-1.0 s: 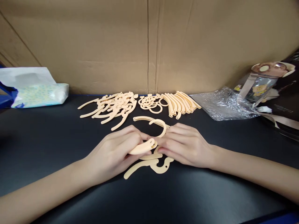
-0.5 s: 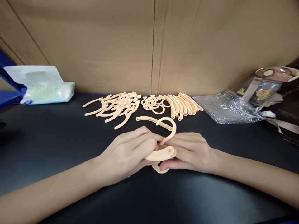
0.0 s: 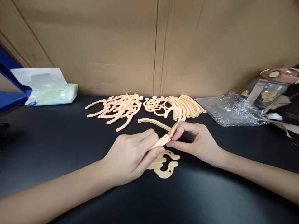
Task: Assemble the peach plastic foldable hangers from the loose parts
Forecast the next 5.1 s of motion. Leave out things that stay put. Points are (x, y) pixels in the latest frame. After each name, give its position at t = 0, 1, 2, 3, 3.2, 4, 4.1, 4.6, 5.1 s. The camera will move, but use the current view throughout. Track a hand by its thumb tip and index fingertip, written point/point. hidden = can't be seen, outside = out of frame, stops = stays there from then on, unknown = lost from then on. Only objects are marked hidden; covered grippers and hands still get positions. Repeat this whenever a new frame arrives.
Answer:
peach plastic hanger hook: (179, 114) (171, 118) (170, 118) (167, 122) (165, 121) (158, 132) (158, 132) (164, 127) (169, 120)
peach curved slotted hanger arm: (147, 148) (144, 145) (144, 143) (144, 143) (144, 143) (145, 142) (145, 142) (143, 142) (142, 142)
left hand: (160, 148)/(151, 155) (163, 151)/(160, 152) (163, 151)/(160, 152) (164, 151)/(161, 152) (163, 151)/(159, 153) (162, 149)/(157, 153) (162, 148)/(157, 153) (162, 148)/(155, 155) (160, 145)/(160, 142)
right hand: (167, 145)/(175, 144) (167, 151)/(167, 145) (168, 150)/(168, 146) (170, 153)/(169, 143) (170, 145)/(166, 136) (167, 148)/(166, 143) (167, 147)/(167, 145) (174, 147)/(168, 147) (174, 147)/(169, 148)

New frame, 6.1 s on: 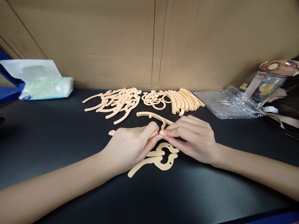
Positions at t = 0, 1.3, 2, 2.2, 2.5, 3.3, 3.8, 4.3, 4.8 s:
peach plastic hanger hook: (162, 121) (159, 121) (151, 124) (151, 124) (150, 125) (159, 121) (163, 120) (167, 119) (166, 118)
peach curved slotted hanger arm: (135, 133) (138, 136) (137, 138) (136, 138) (135, 139) (138, 139) (138, 141) (135, 141) (136, 139)
left hand: (160, 135)/(152, 138) (164, 141)/(154, 142) (163, 141)/(160, 134) (162, 141)/(160, 135) (161, 143)/(161, 139) (163, 144)/(161, 141) (163, 149)/(160, 144) (159, 143)/(159, 141) (161, 140)/(158, 137)
right hand: (167, 137)/(167, 138) (166, 141)/(168, 144) (166, 142)/(165, 144) (166, 144)/(166, 146) (167, 145)/(168, 149) (169, 149)/(169, 150) (169, 153)/(169, 151) (169, 150)/(171, 151) (169, 144)/(167, 144)

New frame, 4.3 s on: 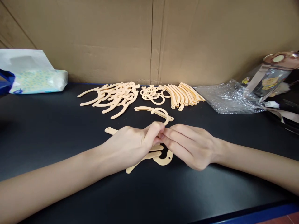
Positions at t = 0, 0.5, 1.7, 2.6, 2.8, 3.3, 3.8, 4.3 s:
peach plastic hanger hook: (165, 113) (164, 112) (141, 96) (137, 95) (137, 95) (138, 96) (141, 95) (150, 102)
peach curved slotted hanger arm: (132, 136) (132, 133) (126, 137) (124, 138) (124, 138) (124, 139) (125, 138) (125, 141)
peach curved slotted hanger arm: (154, 111) (154, 111) (157, 113) (162, 115) (162, 114) (163, 120) (163, 122) (166, 119)
left hand: (157, 138)/(157, 136) (158, 135)/(156, 132) (143, 114)/(147, 112) (149, 113)/(147, 109) (148, 112)/(147, 110) (153, 117)/(148, 111) (148, 110)/(151, 110) (152, 116)/(157, 121)
right hand: (167, 145)/(169, 146) (167, 139)/(165, 139) (170, 117)/(162, 111) (170, 111)/(177, 124) (169, 110)/(176, 125) (164, 119)/(173, 128) (164, 125)/(162, 125) (164, 121)/(161, 119)

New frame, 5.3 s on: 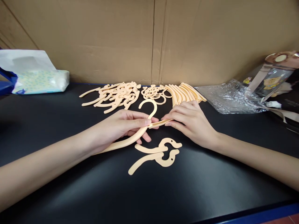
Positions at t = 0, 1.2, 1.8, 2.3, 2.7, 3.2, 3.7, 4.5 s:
peach plastic hanger hook: (154, 104) (154, 97) (152, 95) (149, 87) (156, 81) (165, 82) (172, 90) (172, 100)
peach curved slotted hanger arm: (126, 142) (129, 134) (135, 132) (140, 121) (140, 123) (142, 121) (150, 122) (154, 129)
peach curved slotted hanger arm: (168, 121) (167, 123) (167, 122) (170, 114) (173, 112) (174, 119) (183, 116) (189, 123)
left hand: (154, 122)/(160, 123) (152, 119)/(157, 118) (152, 114)/(152, 126) (151, 116)/(151, 109) (151, 121)/(151, 110) (149, 122)/(153, 112) (145, 131)/(153, 120) (148, 150)/(157, 135)
right hand: (166, 123)/(162, 121) (165, 125)/(162, 124) (164, 122)/(163, 122) (167, 114)/(166, 116) (169, 111)/(168, 115) (165, 120)/(169, 123) (173, 118)/(181, 120) (180, 123)/(189, 126)

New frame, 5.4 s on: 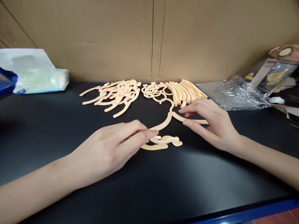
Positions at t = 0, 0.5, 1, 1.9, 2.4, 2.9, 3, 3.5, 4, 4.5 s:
peach plastic hanger hook: (170, 101) (170, 101) (170, 101) (170, 100) (172, 97) (174, 100) (174, 100) (184, 98) stops
peach curved slotted hanger arm: (155, 129) (155, 129) (155, 129) (159, 129) (161, 125) (161, 128) stops
peach curved slotted hanger arm: (192, 121) (192, 121) (192, 121) (196, 121) (200, 121) (201, 122) (200, 122) (204, 124) (204, 124) (201, 122)
peach notched hanger end piece: (154, 138) (154, 133) (139, 143) (126, 131) (126, 128) (127, 129) stops
left hand: (141, 142)/(155, 135) (145, 137)/(157, 132) (156, 147)/(146, 142) (138, 133)/(125, 137) (144, 134)/(126, 133) (143, 135)/(129, 136) (143, 135)/(128, 136) (144, 136)/(127, 137) (142, 134)/(126, 137) (141, 136)/(127, 137)
right hand: (184, 123)/(180, 117) (174, 140)/(167, 135) (158, 141)/(159, 144) (161, 131)/(161, 129) (162, 128)/(162, 127) (162, 130)/(163, 129) (162, 130)/(163, 129) (162, 131)/(165, 130) (162, 131)/(165, 130) (161, 133)/(164, 132)

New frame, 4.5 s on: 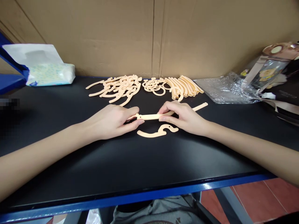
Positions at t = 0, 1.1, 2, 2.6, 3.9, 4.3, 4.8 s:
peach plastic hanger hook: (179, 89) (180, 92) (177, 95) (168, 96) stops
peach curved slotted hanger arm: (159, 116) (159, 115) (158, 116) (154, 115) (145, 118) stops
peach curved slotted hanger arm: (192, 110) (192, 110) (191, 109) (186, 107) (182, 109) stops
peach notched hanger end piece: (128, 118) (128, 117) (128, 120) (126, 119) hidden (115, 109) (115, 109)
peach notched hanger end piece: (159, 133) (159, 133) (159, 133) (159, 133) (159, 131) (160, 130) (172, 136)
left hand: (141, 122)/(129, 123) (141, 119)/(129, 123) (142, 120)/(135, 120) (141, 122)/(135, 124) (132, 114)/(138, 115) (165, 141)/(167, 135) (172, 136)/(164, 141)
right hand: (158, 119)/(162, 119) (158, 118)/(161, 119) (158, 119)/(161, 119) (158, 122)/(156, 118) (158, 134)/(153, 131) (178, 128)/(169, 130) (186, 119)/(178, 117)

